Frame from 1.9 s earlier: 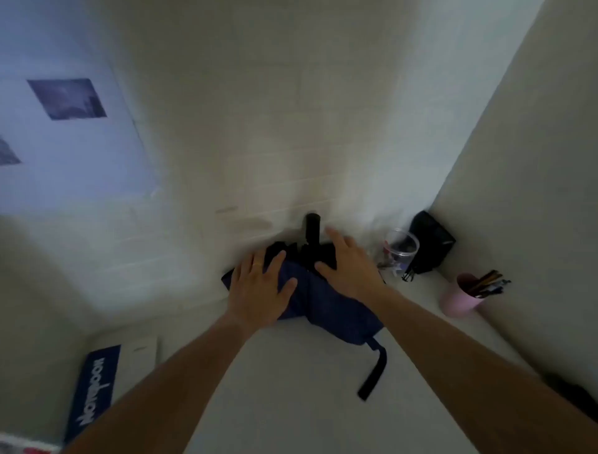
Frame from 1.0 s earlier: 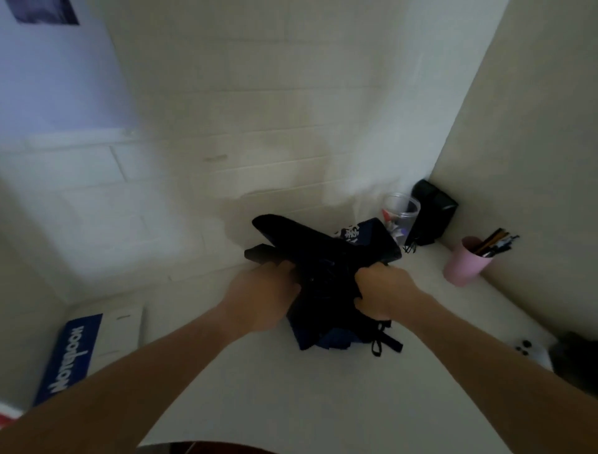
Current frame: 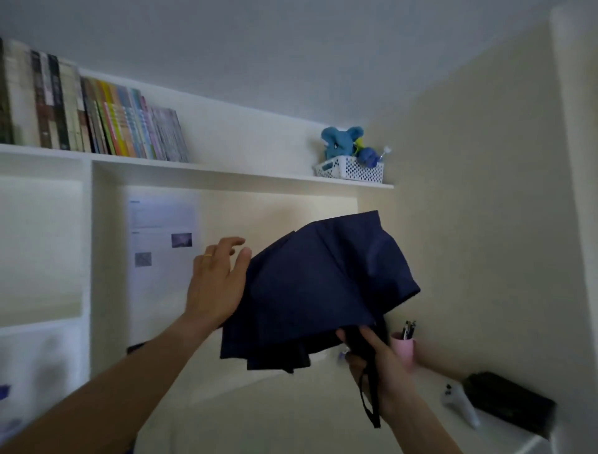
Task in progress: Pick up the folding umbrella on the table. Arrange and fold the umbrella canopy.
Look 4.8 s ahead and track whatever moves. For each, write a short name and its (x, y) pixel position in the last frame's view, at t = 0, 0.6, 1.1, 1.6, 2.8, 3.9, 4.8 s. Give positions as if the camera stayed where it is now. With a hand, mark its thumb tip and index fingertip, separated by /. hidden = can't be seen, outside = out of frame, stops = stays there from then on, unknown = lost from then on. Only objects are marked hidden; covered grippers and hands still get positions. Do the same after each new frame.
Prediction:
navy folding umbrella: (313, 288) (328, 285) (327, 282) (306, 309) (266, 313) (253, 355) (269, 398)
left hand: (243, 250)/(244, 243) (253, 256)/(257, 262) (225, 274)/(207, 264) (279, 293)/(245, 281) (258, 292)/(252, 292) (261, 339)/(251, 315) (261, 385)/(257, 371)
right hand: (352, 327)/(343, 332) (357, 319)/(341, 320) (355, 324)/(350, 329) (323, 341)/(314, 341) (363, 315)/(382, 330) (280, 424)/(278, 436) outside

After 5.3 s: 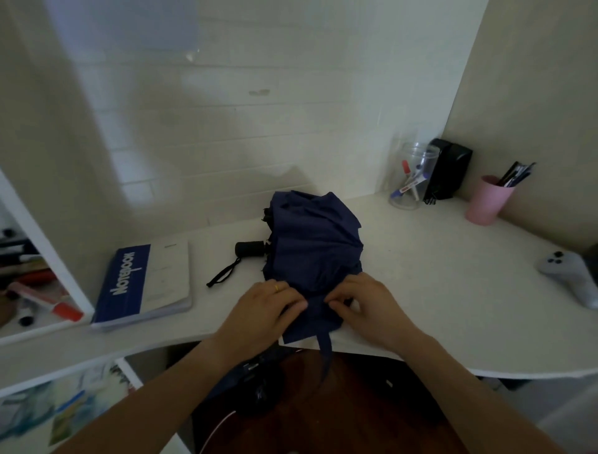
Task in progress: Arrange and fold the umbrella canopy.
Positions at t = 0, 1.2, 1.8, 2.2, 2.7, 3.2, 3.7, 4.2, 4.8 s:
left hand: (306, 304)/(302, 304) (288, 297)/(271, 280) (272, 245)/(273, 250) (272, 248)/(280, 252) (292, 246)/(301, 243) (294, 279)/(299, 278) (325, 286)/(338, 281) (300, 281)/(307, 277) (285, 312)/(293, 304)
right hand: (331, 303)/(326, 303) (353, 294)/(354, 272) (359, 246)/(359, 239) (359, 292)/(363, 271) (353, 296)/(363, 281) (365, 307)/(359, 289) (363, 307)/(365, 293) (358, 294)/(358, 298) (349, 312)/(348, 308)

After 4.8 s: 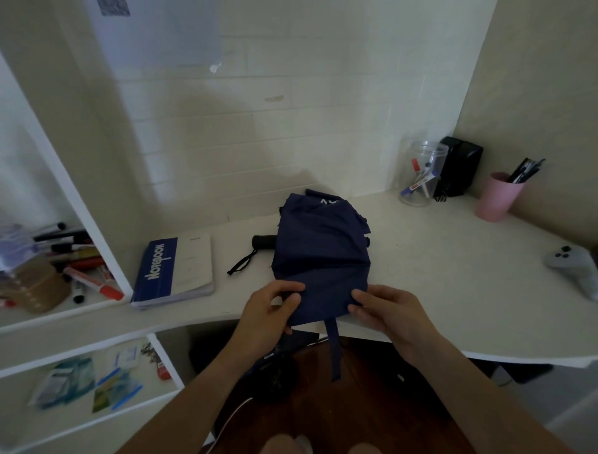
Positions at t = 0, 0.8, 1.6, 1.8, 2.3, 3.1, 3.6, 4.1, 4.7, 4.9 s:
left hand: (296, 295)/(303, 288) (305, 302)/(306, 271) (292, 206)/(285, 223) (288, 223)/(281, 219) (291, 222)/(296, 225) (290, 263)/(290, 272) (292, 269)/(291, 293) (284, 281)/(286, 291) (305, 320)/(298, 304) (291, 321)/(293, 301)
right hand: (353, 295)/(353, 293) (337, 300)/(331, 269) (350, 222)/(357, 222) (358, 226)/(358, 223) (359, 234)/(360, 233) (353, 284)/(353, 278) (373, 265)/(375, 259) (361, 304)/(348, 295) (360, 304)/(354, 289) (365, 303)/(357, 296)

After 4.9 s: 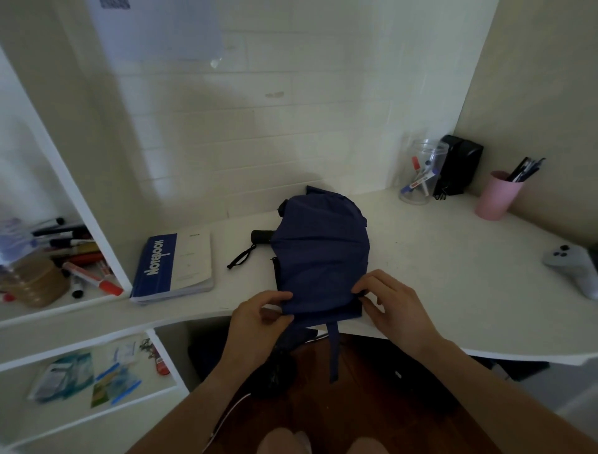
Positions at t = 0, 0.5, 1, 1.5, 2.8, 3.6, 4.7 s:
left hand: (290, 317)/(292, 297) (320, 285)/(326, 265) (302, 316)/(311, 282) (288, 254)/(286, 252) (296, 268)/(299, 263) (296, 287)/(280, 279) (346, 307)/(340, 302)
right hand: (364, 300)/(356, 293) (351, 273)/(343, 264) (337, 288)/(327, 265) (366, 251)/(365, 237) (357, 269)/(357, 256) (353, 276)/(365, 266) (358, 307)/(358, 306)

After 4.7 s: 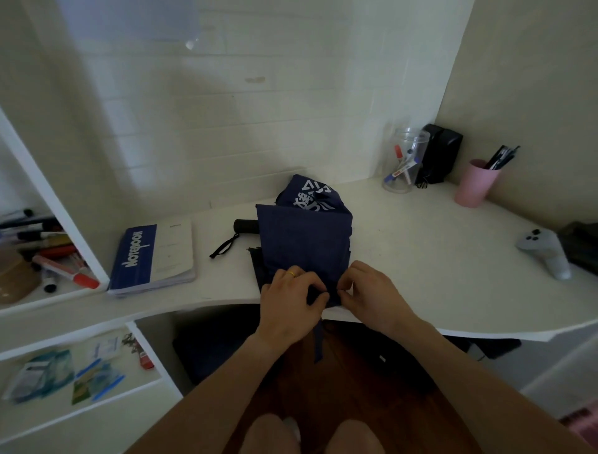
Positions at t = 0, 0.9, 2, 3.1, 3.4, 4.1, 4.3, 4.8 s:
left hand: (329, 293)/(323, 288) (325, 289)/(320, 287) (329, 302)/(324, 296) (296, 303)/(295, 292) (290, 286)/(297, 264) (290, 276)/(290, 268) (286, 291)/(294, 267) (286, 292)/(294, 270)
right hand: (341, 293)/(341, 291) (348, 283)/(348, 284) (351, 283)/(350, 281) (330, 304)/(322, 273) (325, 312)/(319, 275) (325, 299)/(313, 269) (321, 286)/(313, 265) (325, 211)/(338, 190)

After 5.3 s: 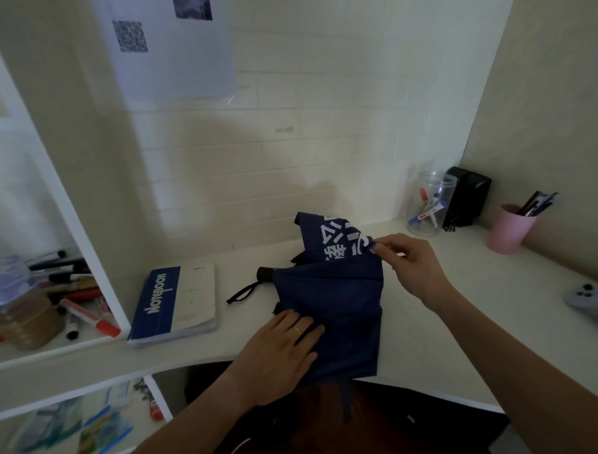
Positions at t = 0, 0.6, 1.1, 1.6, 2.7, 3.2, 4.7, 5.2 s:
navy folding umbrella: (332, 295) (331, 305) (331, 308) (334, 289) (337, 287) (337, 289) stops
left hand: (317, 351)/(320, 326) (298, 299)/(275, 269) (281, 315)/(278, 334) (301, 304)/(301, 296) (314, 300)/(304, 296) (300, 301)/(286, 331) (302, 329)/(297, 342) (332, 350)/(341, 320)
right hand: (376, 246)/(369, 247) (384, 278)/(390, 274) (374, 331)/(377, 316) (360, 324)/(371, 295) (367, 312)/(376, 307) (370, 314)/(375, 295) (354, 332)/(355, 327) (361, 349)/(364, 343)

